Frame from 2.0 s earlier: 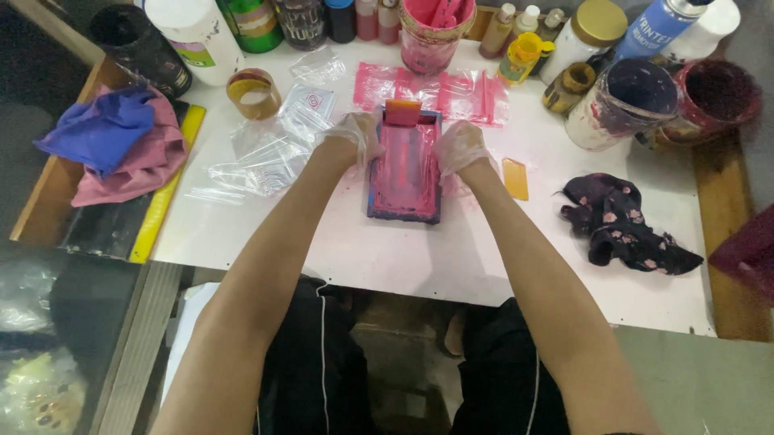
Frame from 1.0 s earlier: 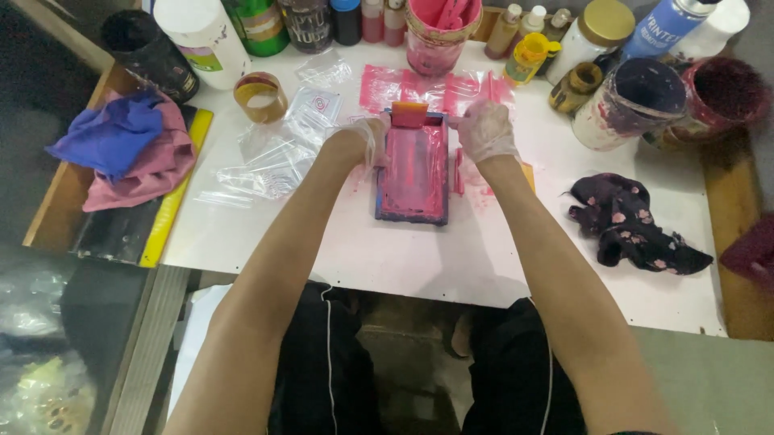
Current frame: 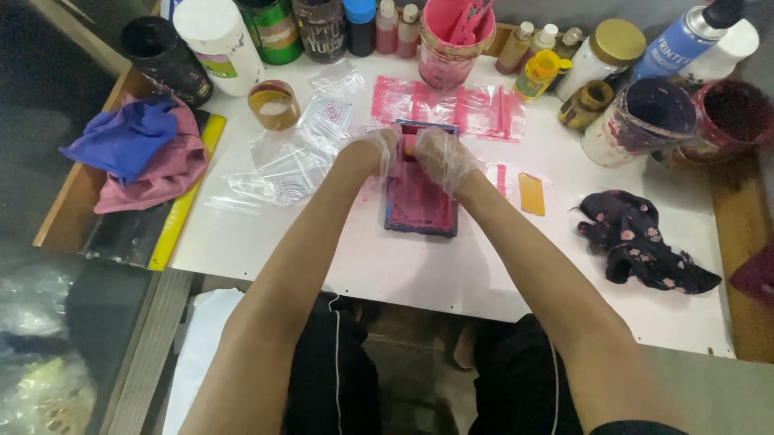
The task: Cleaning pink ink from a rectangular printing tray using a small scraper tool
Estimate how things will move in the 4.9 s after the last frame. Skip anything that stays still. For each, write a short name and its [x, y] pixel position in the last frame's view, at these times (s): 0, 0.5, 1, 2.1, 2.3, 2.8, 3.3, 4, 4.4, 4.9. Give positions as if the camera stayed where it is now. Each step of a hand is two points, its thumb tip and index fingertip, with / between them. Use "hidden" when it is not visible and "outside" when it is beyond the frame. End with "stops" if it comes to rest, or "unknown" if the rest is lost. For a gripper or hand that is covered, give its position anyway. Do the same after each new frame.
ink-stained orange squeegee scraper: [412, 145] [423, 195] [430, 153] [419, 201] [422, 187] [412, 146] [418, 202] [417, 151] [415, 167] [427, 172]
left hand: [396, 187]/[394, 141] [399, 188]/[389, 150] [392, 178]/[386, 152] [387, 177]/[389, 149] [388, 175]/[389, 149] [386, 177]/[388, 152] [386, 173]/[390, 142] stops
right hand: [420, 153]/[422, 157] [431, 203]/[430, 194] [437, 160]/[433, 154] [423, 208]/[427, 199] [423, 191]/[423, 186] [418, 154]/[422, 152] [423, 211]/[428, 210] [412, 149]/[425, 145] [420, 172]/[420, 168] [436, 182]/[430, 177]

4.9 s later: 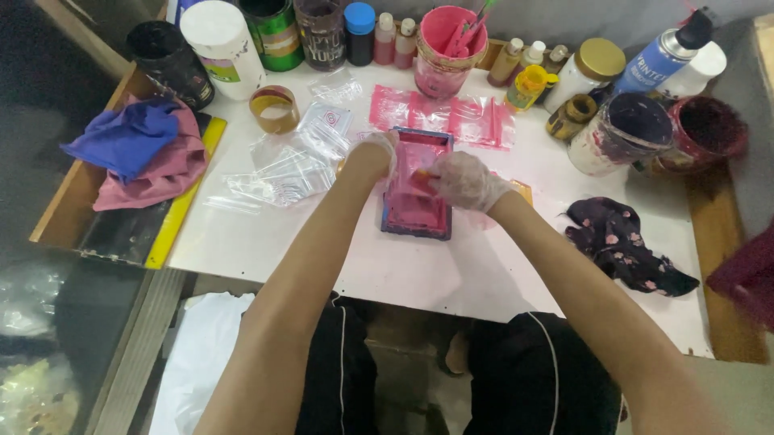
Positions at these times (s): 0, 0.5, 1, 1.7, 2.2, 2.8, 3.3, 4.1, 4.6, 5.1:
ink-stained orange squeegee scraper: [422, 179] [406, 147] [407, 212] [410, 137] [406, 214] [410, 140] [410, 192] [412, 132] [420, 137] [420, 137]
left hand: [381, 175]/[387, 154] [383, 180]/[386, 156] [388, 183]/[386, 155] [381, 186]/[385, 151] [399, 193]/[391, 160] [388, 187]/[385, 152] [395, 182]/[388, 149] [393, 185]/[389, 146] [387, 172]/[390, 159] [387, 162]/[386, 165]
right hand: [431, 188]/[425, 184] [412, 152]/[414, 152] [412, 215]/[421, 216] [418, 150]/[429, 149] [410, 206]/[416, 201] [415, 149]/[423, 143] [409, 205]/[417, 204] [419, 123]/[428, 122] [484, 170]/[480, 163] [479, 180]/[483, 174]

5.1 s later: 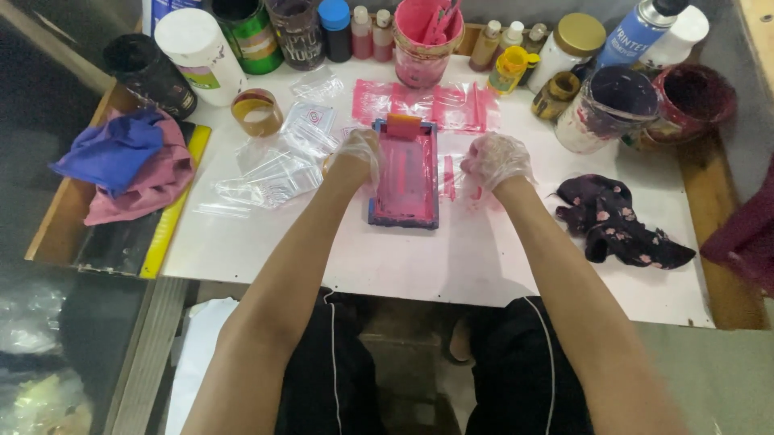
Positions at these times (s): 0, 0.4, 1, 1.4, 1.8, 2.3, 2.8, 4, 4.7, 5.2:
blue-framed printing screen tray with pink ink: [404, 174] [398, 165] [356, 113] [372, 118] [405, 157] [416, 161] [383, 115] [390, 155] [383, 156] [358, 167]
ink-stained orange squeegee scraper: [404, 127] [398, 116] [330, 64] [349, 68] [405, 104] [413, 109] [417, 33] [389, 100] [386, 103] [368, 105]
left hand: [375, 155]/[374, 157] [369, 140]/[364, 144] [304, 126]/[306, 127] [327, 113]/[330, 120] [370, 133]/[367, 135] [384, 132]/[386, 131] [339, 101]/[340, 108] [353, 123]/[353, 130] [348, 128]/[349, 134] [332, 145]/[332, 158]
right hand: [466, 165]/[471, 159] [467, 163]/[472, 157] [472, 154]/[481, 158] [475, 148]/[485, 148] [441, 101]/[438, 92] [420, 94]/[422, 102] [420, 36]/[413, 27] [390, 89]/[395, 92] [390, 89]/[397, 87] [376, 103]/[375, 106]

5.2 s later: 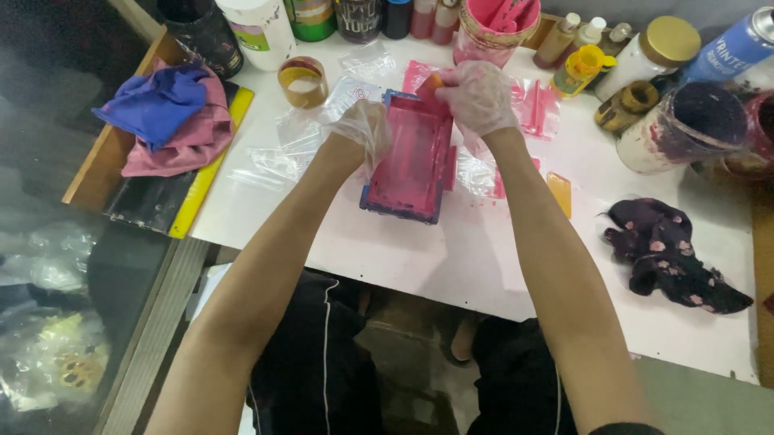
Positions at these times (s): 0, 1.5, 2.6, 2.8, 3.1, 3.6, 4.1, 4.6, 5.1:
ink-stained orange squeegee scraper: [432, 92] [424, 116] [419, 119] [415, 119] [407, 106] [399, 157] [404, 118] [394, 168] [398, 113]
left hand: [384, 129]/[382, 144] [380, 131]/[373, 140] [384, 143]/[380, 110] [381, 146]/[375, 138] [377, 151]/[377, 123] [387, 146]/[379, 139] [374, 137]/[369, 132] [385, 141]/[376, 135] [380, 134]/[375, 128]
right hand: [440, 91]/[437, 94] [431, 116]/[422, 111] [416, 118]/[419, 107] [415, 115]/[417, 108] [413, 107]/[417, 104] [400, 167]/[404, 164] [406, 128]/[411, 125] [395, 164]/[400, 165] [411, 114]/[415, 117]

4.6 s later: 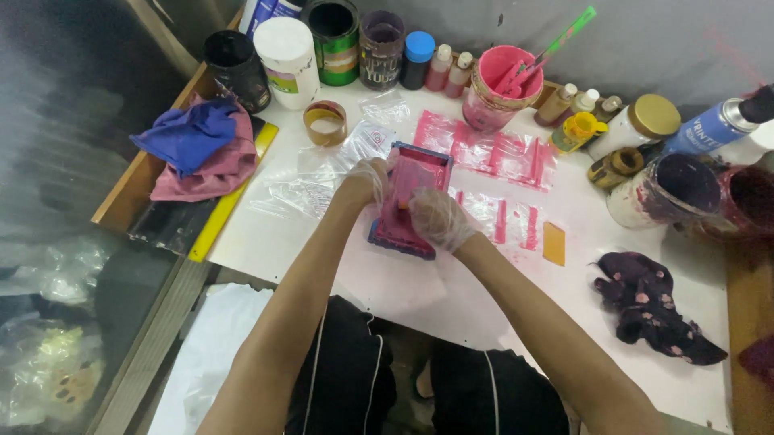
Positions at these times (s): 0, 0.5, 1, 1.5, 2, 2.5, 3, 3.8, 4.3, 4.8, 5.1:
ink-stained orange squeegee scraper: [405, 209] [410, 159] [403, 217] [409, 169] [405, 199] [410, 211] [402, 182] [413, 195] [412, 185] [430, 186] [430, 175]
left hand: [400, 186]/[391, 179] [398, 182]/[392, 175] [403, 186]/[396, 177] [404, 188]/[399, 169] [399, 193]/[400, 172] [407, 194]/[402, 173] [405, 178]/[402, 166] [410, 190]/[397, 178] stops
right hand: [407, 206]/[411, 207] [423, 161]/[425, 163] [410, 220]/[412, 217] [405, 182]/[418, 183] [409, 204]/[411, 205] [416, 202]/[421, 189] [407, 192]/[408, 192] [408, 194]/[410, 191] [409, 191]/[410, 184] [424, 186]/[435, 188] [427, 176]/[436, 180]

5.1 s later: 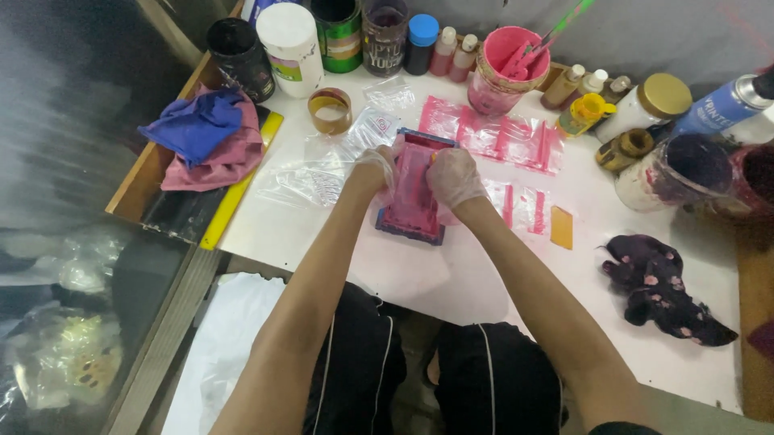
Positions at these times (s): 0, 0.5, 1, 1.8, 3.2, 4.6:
ink-stained orange squeegee scraper: [433, 160] [423, 139] [407, 189] [418, 173] [413, 188] [412, 208]
right hand: [431, 160]/[440, 164] [422, 145]/[424, 143] [411, 188]/[408, 190] [410, 175]/[412, 166] [413, 192]/[418, 187] [415, 208]/[418, 198]

